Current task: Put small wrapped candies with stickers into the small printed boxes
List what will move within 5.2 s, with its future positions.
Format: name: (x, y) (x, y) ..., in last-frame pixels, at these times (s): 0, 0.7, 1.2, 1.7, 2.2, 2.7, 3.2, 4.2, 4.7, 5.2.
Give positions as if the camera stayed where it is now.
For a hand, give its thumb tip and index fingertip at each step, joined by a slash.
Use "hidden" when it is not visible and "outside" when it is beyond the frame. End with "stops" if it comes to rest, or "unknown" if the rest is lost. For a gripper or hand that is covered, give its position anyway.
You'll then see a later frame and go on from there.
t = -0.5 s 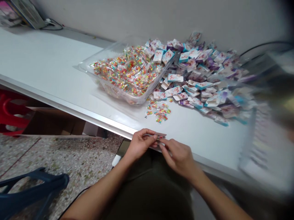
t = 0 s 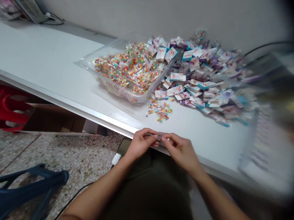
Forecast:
small printed box with purple flap: (160, 140) (161, 139) (161, 137) (163, 137) (162, 135) (162, 133) (160, 134) hidden hidden hidden
small white and blue printed box: (161, 94) (161, 94) (161, 94) (161, 94) (161, 94) (161, 94) (161, 94) (163, 118) (159, 123) (160, 123)
colorful sticker sheet: (263, 141) (263, 141) (263, 141) (263, 141) (263, 141) (263, 141) (263, 141) (263, 141) (260, 142) (261, 147)
left hand: (161, 136)/(158, 135) (161, 136)/(158, 135) (158, 136)/(156, 134) (158, 135)/(158, 133) (160, 134)/(162, 131) (162, 131)/(163, 129) (163, 133)/(161, 130) (171, 126)/(165, 116) (162, 129)/(158, 120) (165, 127)/(160, 117)
right hand: (164, 139)/(161, 141) (166, 144)/(161, 142) (165, 138)/(164, 137) (165, 137)/(161, 133) (167, 137)/(162, 132) (167, 136)/(161, 131) (166, 141)/(159, 131) (165, 128)/(159, 118) (264, 129)/(269, 126) (286, 124)/(283, 129)

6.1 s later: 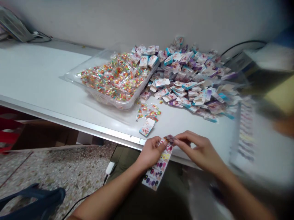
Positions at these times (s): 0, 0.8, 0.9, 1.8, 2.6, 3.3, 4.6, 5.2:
small white and blue printed box: (147, 127) (147, 127) (147, 127) (147, 127) (152, 130) (146, 129) (152, 131) (154, 132)
colorful sticker sheet: (158, 163) (161, 155) (161, 155) (162, 141) (162, 130) hidden hidden hidden
small wrapped candy: hidden hidden hidden hidden hidden hidden (165, 114) (157, 127)
left hand: (171, 142)/(165, 147) (166, 151)/(165, 150) (167, 152)/(165, 150) (162, 140)/(164, 136) (154, 137)/(155, 123) (147, 135)/(147, 127) (153, 135)/(154, 127) (154, 137)/(155, 125)
right hand: (175, 142)/(173, 143) (166, 147)/(166, 147) (166, 145)/(165, 142) (167, 142)/(165, 140) (168, 129)/(168, 130) (152, 119)/(153, 113) (167, 113)/(168, 116) (158, 129)/(160, 129)

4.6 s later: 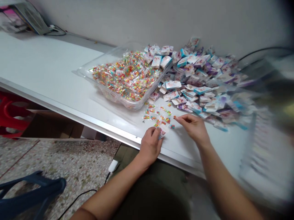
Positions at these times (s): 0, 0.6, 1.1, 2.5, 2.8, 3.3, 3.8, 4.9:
small white and blue printed box: (160, 134) (163, 135) (161, 136) (159, 139) (159, 139) (157, 140) (155, 138) (160, 136)
small wrapped candy: (175, 117) (165, 130) (162, 133) hidden hidden hidden hidden hidden
left hand: (161, 139)/(162, 130) (161, 140)/(163, 129) (159, 141)/(161, 131) (160, 138)/(155, 138) (158, 137)/(154, 135) (158, 138)/(154, 135) (159, 140)/(156, 136) (160, 135)/(159, 134)
right hand: (177, 118)/(177, 120) (166, 133)/(167, 133) (165, 135)/(164, 136) (161, 140)/(162, 143) (159, 138)/(158, 136) (162, 137)/(159, 138) (161, 137)/(161, 141) (164, 136)/(159, 136)

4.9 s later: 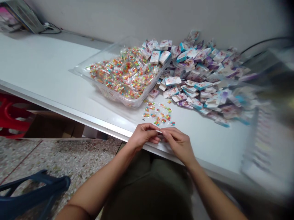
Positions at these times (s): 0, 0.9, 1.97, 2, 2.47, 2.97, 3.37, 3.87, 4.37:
small white and blue printed box: (171, 92) (171, 92) (169, 93) (170, 93) (163, 128) (156, 126) (154, 128) stops
colorful sticker sheet: (264, 138) (264, 138) (264, 138) (264, 138) (264, 138) (265, 143) (257, 140) (176, 161) (173, 154)
left hand: (160, 133)/(159, 131) (160, 134)/(159, 130) (156, 130)/(155, 129) (157, 129)/(155, 128) (166, 133)/(160, 122) (159, 130)/(153, 120) (194, 143)/(190, 126) (182, 149)/(179, 153) (177, 148)/(174, 147)
right hand: (164, 134)/(159, 133) (167, 142)/(158, 134) (174, 95)/(175, 90) (175, 95)/(176, 90) (199, 136)/(193, 131) (263, 131)/(264, 132) (281, 138)/(270, 134) (193, 147)/(188, 148) (184, 142)/(182, 143)

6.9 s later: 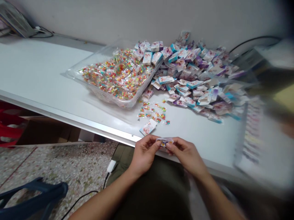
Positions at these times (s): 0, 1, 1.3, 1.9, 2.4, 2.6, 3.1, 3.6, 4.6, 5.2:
small white and blue printed box: (148, 128) (154, 130) (158, 135) (154, 133) (158, 134) (157, 134) (156, 135) (154, 136) (151, 138) (150, 138)
colorful sticker sheet: (164, 144) (164, 128) hidden hidden hidden hidden hidden hidden hidden hidden
small wrapped candy: (167, 122) (167, 122) (167, 123) (166, 124) (161, 131) (158, 130) (156, 130) hidden hidden hidden
left hand: (164, 141)/(161, 142) (153, 139)/(157, 127) (157, 141)/(162, 131) (152, 138)/(155, 127) (155, 140)/(157, 127) (155, 140)/(157, 129) (155, 139)/(155, 129) (155, 139)/(154, 130) (153, 140)/(151, 132) (151, 137)/(149, 135)
right hand: (166, 144)/(165, 145) (169, 128)/(168, 126) (165, 134)/(164, 129) (169, 124)/(169, 124) (164, 133)/(163, 136) (163, 134)/(160, 135) (160, 132)/(160, 134) (158, 131)/(159, 130) (157, 133)/(154, 134) (153, 137)/(151, 138)

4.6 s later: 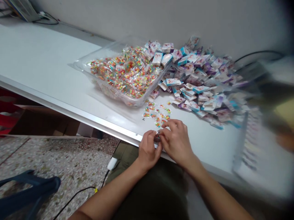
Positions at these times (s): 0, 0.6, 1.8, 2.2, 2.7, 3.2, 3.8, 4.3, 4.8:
small white and blue printed box: (157, 138) (157, 138) (156, 134) (157, 136) (183, 71) hidden hidden hidden hidden
small white and purple printed box: (154, 94) (154, 94) (154, 94) (154, 94) (154, 94) (159, 100) (167, 118) (152, 126) (154, 126)
left hand: (159, 141)/(158, 133) (159, 137)/(155, 135) (159, 137)/(159, 130) (154, 139)/(160, 131) (149, 129)/(148, 123) (164, 132)/(162, 121) (169, 121)/(162, 114) (154, 130)/(148, 121) (153, 128)/(148, 119)
right hand: (164, 134)/(160, 135) (160, 137)/(157, 138) (164, 141)/(156, 135) (163, 142)/(157, 131) (184, 95)/(178, 93) (161, 103)/(157, 101) (169, 122)/(169, 112) (249, 132)/(247, 130) unknown

